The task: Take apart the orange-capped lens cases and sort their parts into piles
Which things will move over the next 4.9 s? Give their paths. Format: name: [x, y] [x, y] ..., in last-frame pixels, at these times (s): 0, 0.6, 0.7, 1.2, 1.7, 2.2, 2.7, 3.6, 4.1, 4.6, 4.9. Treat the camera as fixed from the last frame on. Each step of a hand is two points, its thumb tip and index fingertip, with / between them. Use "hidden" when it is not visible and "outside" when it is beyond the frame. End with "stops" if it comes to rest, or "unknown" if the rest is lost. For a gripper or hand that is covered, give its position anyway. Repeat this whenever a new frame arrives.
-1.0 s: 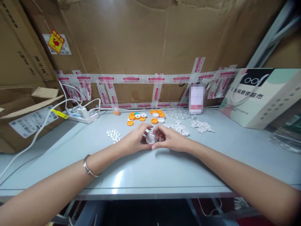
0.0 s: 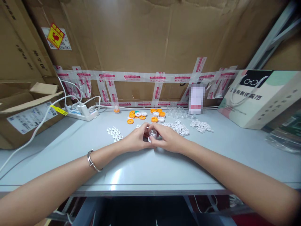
clear lens case vial: [153, 134] [151, 134] [151, 135] [150, 131] [172, 110] [171, 113] hidden hidden hidden hidden hidden
white lens basket holder: hidden hidden hidden hidden [149, 135] [148, 134] [148, 131] [157, 116] [153, 125] [152, 127] [153, 127]
left hand: [156, 146]/[154, 132] [153, 147]/[153, 133] [153, 148]/[153, 134] [153, 148]/[152, 133] [152, 148]/[153, 131] [149, 146]/[152, 130] [151, 142]/[150, 135] [153, 145]/[154, 133] [150, 129]/[154, 124] [148, 132]/[154, 128] [149, 134]/[156, 129]
right hand: [150, 138]/[149, 133] [152, 140]/[147, 136] [153, 141]/[147, 137] [148, 132]/[149, 130] [169, 110]/[171, 107] [169, 115]/[168, 111] [153, 127]/[152, 127] [158, 118]/[158, 116] [152, 128]/[153, 124] [152, 126]/[150, 128] [153, 126]/[151, 128]

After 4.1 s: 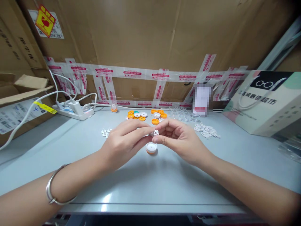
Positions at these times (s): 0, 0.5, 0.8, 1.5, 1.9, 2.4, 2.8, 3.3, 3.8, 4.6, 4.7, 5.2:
white lens basket holder: [155, 132] [153, 135] [155, 135] [145, 130] [146, 129] [151, 134] [151, 135] [151, 136] [147, 127] [151, 131] [151, 131] [179, 113]
white lens basket lid: hidden hidden hidden [164, 123] [183, 129] hidden hidden hidden hidden hidden hidden hidden
left hand: [151, 137]/[158, 132] [149, 141]/[157, 136] [149, 144]/[159, 138] [145, 132]/[149, 129] [146, 130]/[151, 127] [150, 135]/[150, 134] [150, 139]/[152, 135] [148, 141]/[153, 137] [148, 132]/[151, 125] [150, 135]/[155, 129] [150, 136]/[155, 129] [154, 142]/[156, 126]
right hand: [154, 137]/[155, 132] [154, 133]/[151, 135] [155, 134]/[152, 134] [167, 127]/[167, 127] [183, 128]/[184, 128] [153, 133]/[148, 134] [152, 134]/[150, 136] [152, 134]/[151, 135] [173, 117]/[173, 117] [173, 119]/[174, 121] [171, 118]/[171, 121] [181, 114]/[179, 115]

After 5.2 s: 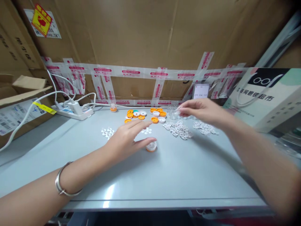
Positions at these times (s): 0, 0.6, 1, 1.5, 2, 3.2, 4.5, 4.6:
white lens basket holder: [178, 111] [197, 114] hidden hidden hidden hidden hidden hidden
white inner cap liner: [152, 146] [151, 144] [151, 145] [162, 117] [160, 110] stops
left hand: [154, 140]/[155, 124] [152, 153]/[150, 143] [153, 154]/[149, 146] [147, 154]/[150, 148] [149, 151]/[154, 146] [147, 149]/[150, 150] [140, 131]/[140, 132] [142, 133]/[142, 134]
right hand: [180, 112]/[178, 113] [179, 117]/[181, 122] [149, 158]/[153, 146] [161, 124]/[160, 119] [159, 113]/[159, 111] [148, 156]/[150, 145] [150, 155]/[148, 148] [150, 155]/[148, 148]

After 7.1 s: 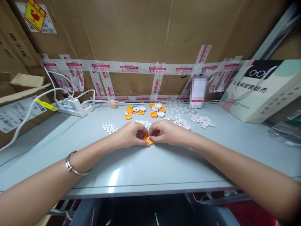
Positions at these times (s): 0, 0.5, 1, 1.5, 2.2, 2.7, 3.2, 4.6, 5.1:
orange lens case cap: [149, 141] [147, 140] [147, 140] [148, 138] [149, 139] [149, 139] [149, 139] [148, 131] [157, 111]
left hand: [151, 145]/[148, 140] [149, 144]/[147, 139] [148, 144]/[148, 139] [148, 137]/[149, 137] [147, 140]/[144, 141] [147, 139]/[144, 140] [148, 140]/[145, 141] [110, 108]/[108, 112] [145, 138]/[147, 142]
right hand: [152, 138]/[150, 139] [151, 123]/[151, 125] [149, 128]/[149, 126] [147, 145]/[148, 139] [147, 146]/[149, 140] [148, 146]/[149, 139] [147, 146]/[149, 139] [148, 137]/[146, 129] [156, 114]/[156, 107]

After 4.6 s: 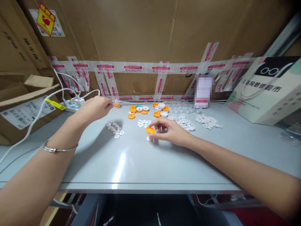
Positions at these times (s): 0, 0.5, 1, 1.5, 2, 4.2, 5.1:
orange lens case cap: [151, 131] [160, 111] [143, 113] [140, 113] stops
small white plastic plug: [149, 138] [149, 140] [145, 139] [137, 134] [124, 130] hidden hidden
orange lens case cap: [117, 105] [117, 105] [117, 105] [117, 105] [117, 105] [151, 134] [151, 133]
clear lens case vial: [117, 102] [117, 102] [117, 102] [117, 102] [117, 102] [151, 130] [168, 107]
left hand: [114, 107]/[112, 111] [148, 138]/[149, 141] [144, 138]/[146, 141] [137, 132]/[136, 134] [121, 128]/[123, 133] [152, 137]/[153, 124] [152, 137]/[153, 124]
right hand: [151, 136]/[149, 128] [159, 114]/[158, 107] [141, 116]/[141, 115] [137, 115]/[137, 114] [166, 118]/[161, 117] [176, 103]/[167, 87] [167, 107]/[167, 103]

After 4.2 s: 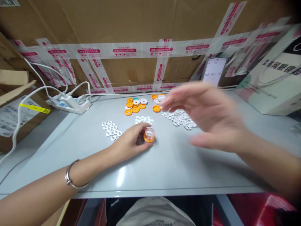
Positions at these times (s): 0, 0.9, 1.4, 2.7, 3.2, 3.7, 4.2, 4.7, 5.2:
orange lens case cap: [149, 138] [150, 139] [145, 132] [148, 136] stops
clear lens case vial: [150, 132] [169, 108] [206, 96] hidden hidden hidden hidden hidden hidden
white lens basket holder: [149, 134] [150, 135] [145, 128] [154, 118] [152, 122] [149, 128] [152, 133] [151, 126] [143, 119]
white lens basket lid: hidden hidden hidden hidden hidden hidden hidden [156, 125] [180, 109]
left hand: [150, 143]/[152, 127] [150, 144]/[151, 128] [144, 136]/[146, 123] [149, 141]/[151, 136] [150, 140]/[148, 124] [144, 131]/[153, 127] [146, 135]/[155, 131] [147, 130]/[152, 121] [143, 122]/[146, 120]
right hand: [182, 130]/[169, 94] [168, 111]/[168, 105] [201, 101]/[203, 95] [152, 125]/[149, 122] [151, 125]/[154, 120] [152, 125]/[150, 129] [151, 132]/[151, 132] [157, 123]/[158, 123] [178, 110]/[180, 110]

